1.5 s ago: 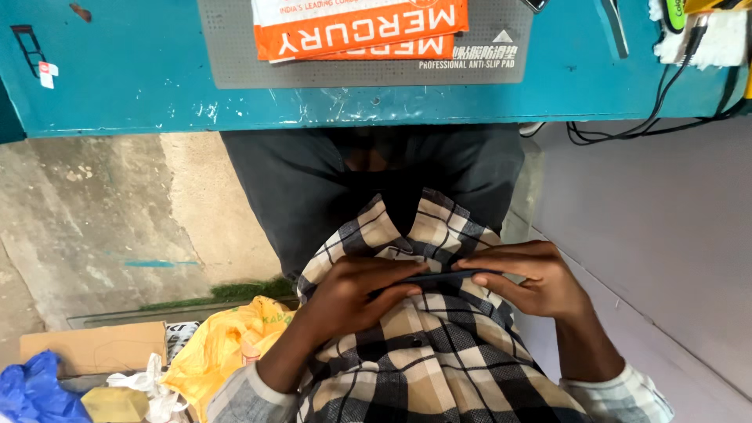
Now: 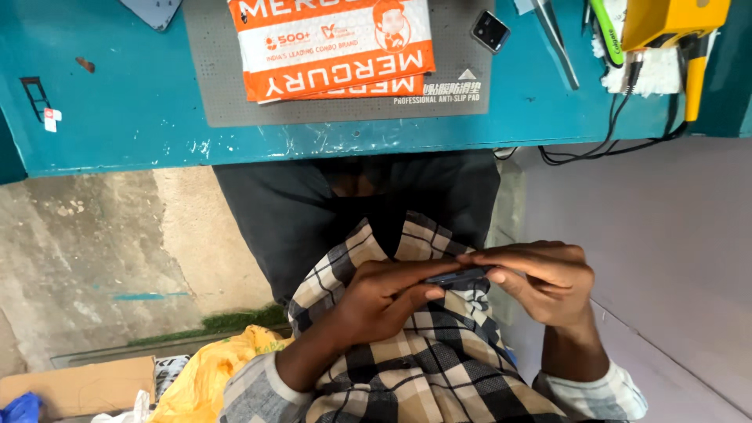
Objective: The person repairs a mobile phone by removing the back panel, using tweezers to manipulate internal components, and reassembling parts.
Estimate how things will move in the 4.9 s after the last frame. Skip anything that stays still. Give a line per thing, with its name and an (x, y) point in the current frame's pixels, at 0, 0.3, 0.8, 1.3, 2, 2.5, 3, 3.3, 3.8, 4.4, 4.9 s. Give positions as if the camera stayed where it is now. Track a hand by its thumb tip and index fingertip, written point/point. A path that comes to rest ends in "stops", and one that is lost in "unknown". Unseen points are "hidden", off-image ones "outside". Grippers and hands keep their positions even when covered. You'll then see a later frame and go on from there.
dark blue smartphone: (456, 277) (463, 280) (471, 274) (467, 276) (465, 272) (457, 269) (457, 270) (455, 270) (463, 268) (459, 261) (453, 250)
left hand: (440, 293)/(451, 260) (446, 290)/(458, 263) (448, 278)/(463, 254) (455, 285)/(464, 256) (448, 272)/(460, 249) (438, 259)/(451, 243) (440, 261)/(451, 247) (448, 254)/(463, 238) (462, 253)/(452, 254) (438, 231)/(451, 224) (423, 273)/(425, 243)
right hand: (488, 269)/(481, 251) (496, 271)/(492, 258) (498, 270)/(497, 253) (487, 277)/(483, 257) (492, 265)/(488, 256) (471, 244)/(473, 239) (471, 254)/(472, 241) (473, 254)/(472, 238) (480, 251)/(480, 237) (490, 231)/(481, 220) (531, 236)/(521, 232)

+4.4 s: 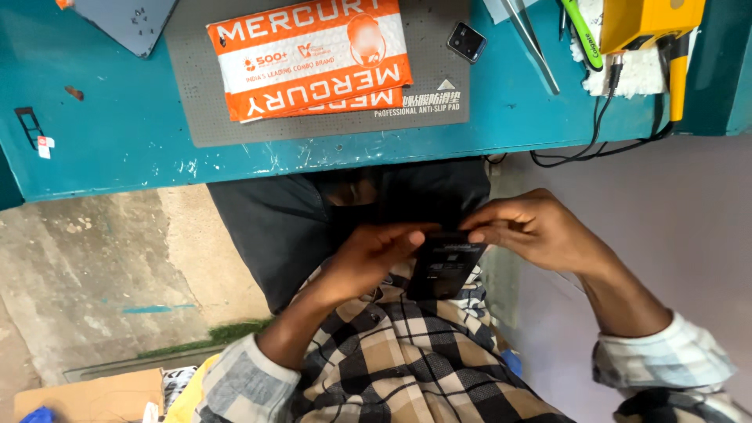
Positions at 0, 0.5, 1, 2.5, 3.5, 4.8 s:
dark blue smartphone: (445, 266) (441, 254) (392, 301) (395, 312) (387, 315) (387, 265)
left hand: (423, 237)/(438, 228) (409, 279)/(411, 249) (367, 320)/(372, 298) (372, 324)/(374, 311) (375, 324)/(378, 307) (342, 253)/(356, 234)
right hand: (476, 235)/(467, 223) (520, 237)/(510, 233) (463, 298)/(444, 277) (413, 312)/(416, 303) (397, 313)/(399, 302) (419, 248)/(414, 239)

